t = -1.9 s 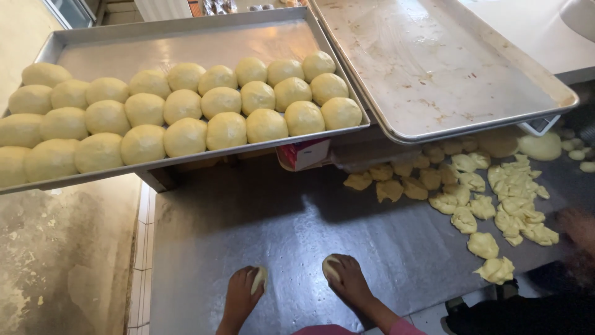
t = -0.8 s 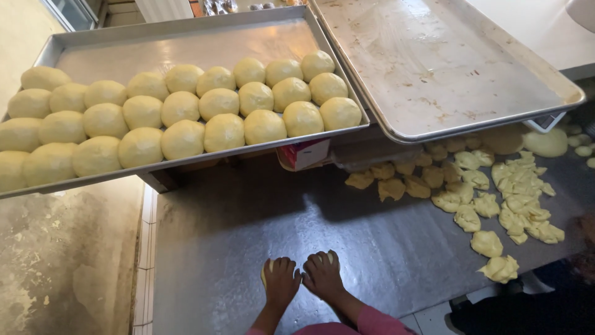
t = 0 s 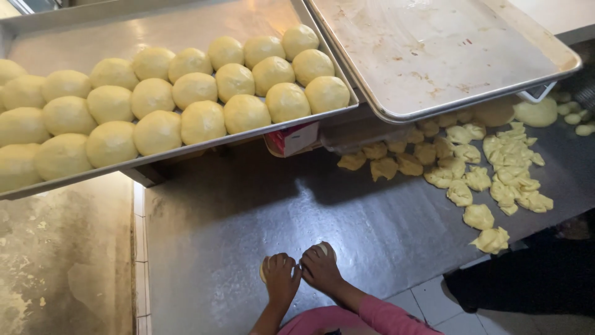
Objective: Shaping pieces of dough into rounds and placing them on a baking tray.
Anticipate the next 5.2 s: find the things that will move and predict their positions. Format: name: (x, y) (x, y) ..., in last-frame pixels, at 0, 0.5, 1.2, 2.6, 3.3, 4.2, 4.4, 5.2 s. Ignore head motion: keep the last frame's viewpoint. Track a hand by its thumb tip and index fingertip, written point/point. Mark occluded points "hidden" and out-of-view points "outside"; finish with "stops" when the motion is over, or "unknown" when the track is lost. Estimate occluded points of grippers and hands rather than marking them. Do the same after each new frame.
smooth dough ball: (268, 269) (270, 259) (280, 251) (275, 281) (279, 283) (287, 279) (292, 272) (291, 260)
smooth dough ball: (324, 252) (328, 242) (325, 236) (324, 258) (334, 268) (324, 261) (324, 249) (322, 248)
left hand: (297, 268)/(293, 264) (279, 260)/(268, 247) (292, 248)/(283, 235) (304, 269)/(301, 260) (305, 290)/(303, 285) (309, 282)/(307, 276) (303, 272)/(298, 255) (298, 256)/(294, 248)
right hand: (304, 267)/(303, 264) (320, 248)/(323, 235) (313, 239)/(320, 231) (307, 265)/(308, 260) (314, 292)/(315, 279) (310, 272)/(309, 267) (313, 256)/(318, 245) (312, 250)/(316, 243)

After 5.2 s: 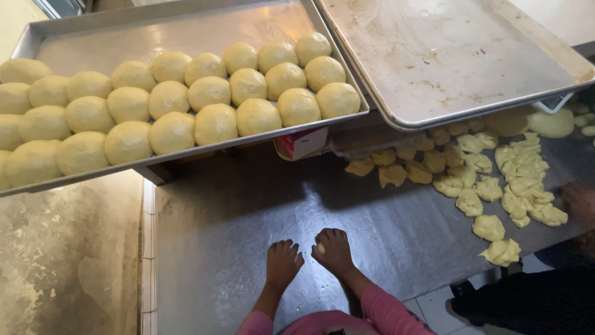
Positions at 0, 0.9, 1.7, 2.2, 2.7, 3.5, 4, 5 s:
smooth dough ball: (292, 257) (283, 248) (278, 255) (278, 261) (279, 269) (289, 264) (279, 259) (275, 277)
smooth dough ball: (324, 247) (335, 240) (335, 245) (324, 247) (334, 262) (335, 257) (340, 249) (333, 268)
left hand: (299, 254)/(296, 246) (294, 256)/(286, 240) (288, 261)/(284, 248) (308, 261)/(304, 250) (293, 288)/(291, 272) (306, 277)/(306, 268) (287, 268)/(287, 253) (306, 278)/(301, 277)
right hand: (314, 248)/(317, 241) (331, 247)/(331, 242) (326, 250)/(329, 243) (311, 251)/(314, 246) (324, 282)/(327, 267) (321, 276)/(319, 265) (335, 261)/(335, 243) (313, 288)/(312, 276)

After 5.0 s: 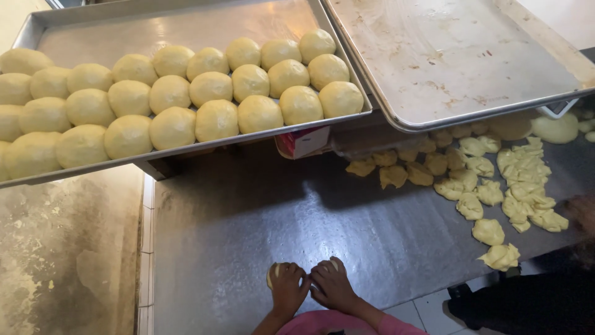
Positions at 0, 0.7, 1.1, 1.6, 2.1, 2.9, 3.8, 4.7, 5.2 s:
smooth dough ball: (275, 275) (275, 277) (263, 273) (290, 254) (283, 278) (282, 272) (276, 266) (279, 253) (279, 271)
smooth dough ball: (334, 267) (333, 267) (343, 265) (328, 244) (331, 268) (339, 264) (329, 253) (335, 243) (338, 261)
left hand: (306, 277)/(302, 275) (299, 286)/(299, 277) (271, 279)/(263, 260) (298, 251)/(293, 241) (295, 285)/(293, 274) (303, 281)/(300, 272) (304, 258)/(301, 249) (291, 252)/(283, 240) (305, 276)/(301, 267)
right hand: (313, 287)/(313, 275) (317, 293)/(313, 279) (342, 277)/(339, 256) (317, 247)/(323, 234) (316, 292)/(317, 280) (318, 284)/(320, 274) (313, 258)/(315, 253) (325, 248)/(329, 238) (318, 275)/(319, 269)

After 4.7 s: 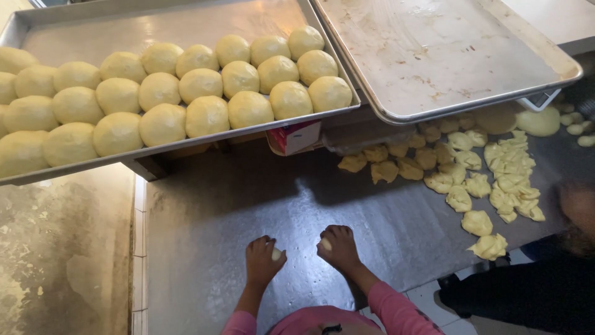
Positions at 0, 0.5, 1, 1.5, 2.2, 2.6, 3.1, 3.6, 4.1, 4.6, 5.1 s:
smooth dough ball: (273, 253) (273, 272) (269, 269) (274, 251) (273, 248) (280, 266) (270, 260) (277, 247) (273, 271) (272, 274) (265, 257)
smooth dough ball: (328, 243) (331, 260) (337, 262) (329, 244) (330, 232) (334, 259) (339, 249) (326, 239) (323, 256) (342, 272) (335, 250)
left hand: (285, 253)/(277, 241) (299, 275)/(296, 267) (277, 277)/(275, 261) (284, 248)/(275, 239) (284, 250)/(276, 234) (302, 272)/(295, 264) (278, 271)/(276, 253) (286, 245)/(279, 233) (302, 264)/(298, 256) (280, 289)/(281, 271) (272, 266)/(270, 245)
right hand: (319, 248)/(322, 238) (312, 274)/(313, 268) (329, 272)/(328, 258) (319, 250)/(325, 239) (319, 238)/(325, 227) (312, 277)/(315, 268) (334, 263)/(332, 249) (317, 243)/(321, 232) (307, 268)/(307, 258) (332, 288)/(332, 272) (329, 258)/(330, 243)

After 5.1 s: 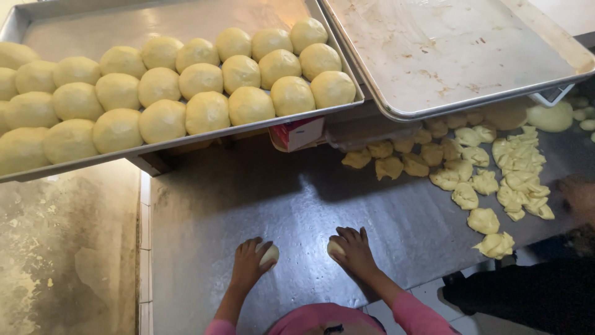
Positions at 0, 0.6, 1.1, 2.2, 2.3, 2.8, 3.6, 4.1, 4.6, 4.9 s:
smooth dough ball: (267, 254) (276, 242) (273, 269) (265, 271) (273, 271) (270, 246) (276, 252) (281, 247) (284, 250) (281, 255)
smooth dough ball: (337, 248) (332, 239) (334, 254) (347, 260) (343, 264) (341, 234) (343, 242) (337, 238) (335, 243) (334, 249)
left hand: (274, 263)/(271, 243) (283, 242)/(280, 232) (303, 267)/(302, 260) (274, 281)/(270, 261) (285, 290)/(281, 271) (280, 244)/(272, 236) (287, 265)/(286, 253) (283, 247)/(279, 235) (297, 268)/(296, 247) (281, 263)/(286, 252)
right hand: (331, 256)/(332, 241) (324, 244)/(326, 235) (309, 265)/(310, 255) (343, 272)/(340, 255) (338, 289)/(334, 270) (333, 234)/(339, 224) (335, 257)/(337, 244) (347, 232)/(351, 220) (326, 256)/(328, 240) (330, 255)/(330, 245)

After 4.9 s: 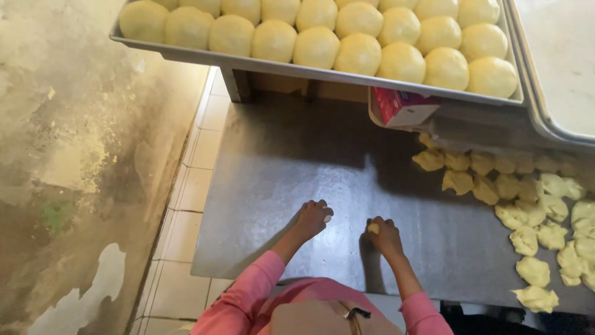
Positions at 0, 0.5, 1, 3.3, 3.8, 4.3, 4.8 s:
smooth dough ball: (324, 215) (181, 104) outside hidden hidden hidden hidden
smooth dough ball: (376, 228) (375, 206) (340, 217) hidden hidden hidden hidden
rough dough piece: (456, 181) (456, 181) (456, 181) (456, 181) (456, 181) (449, 157) (469, 162)
rough dough piece: (484, 190) (484, 190) (484, 190) (484, 190) (484, 190) (478, 164) (449, 179)
left hand: (322, 222)/(329, 215) (185, 125)/(199, 86) outside unknown
right hand: (370, 232)/(372, 223) (375, 211)/(363, 195) (343, 220)/(332, 205) (491, 237)/(488, 231) (439, 173)/(451, 170) (448, 158)/(466, 152) (473, 168)/(480, 167)

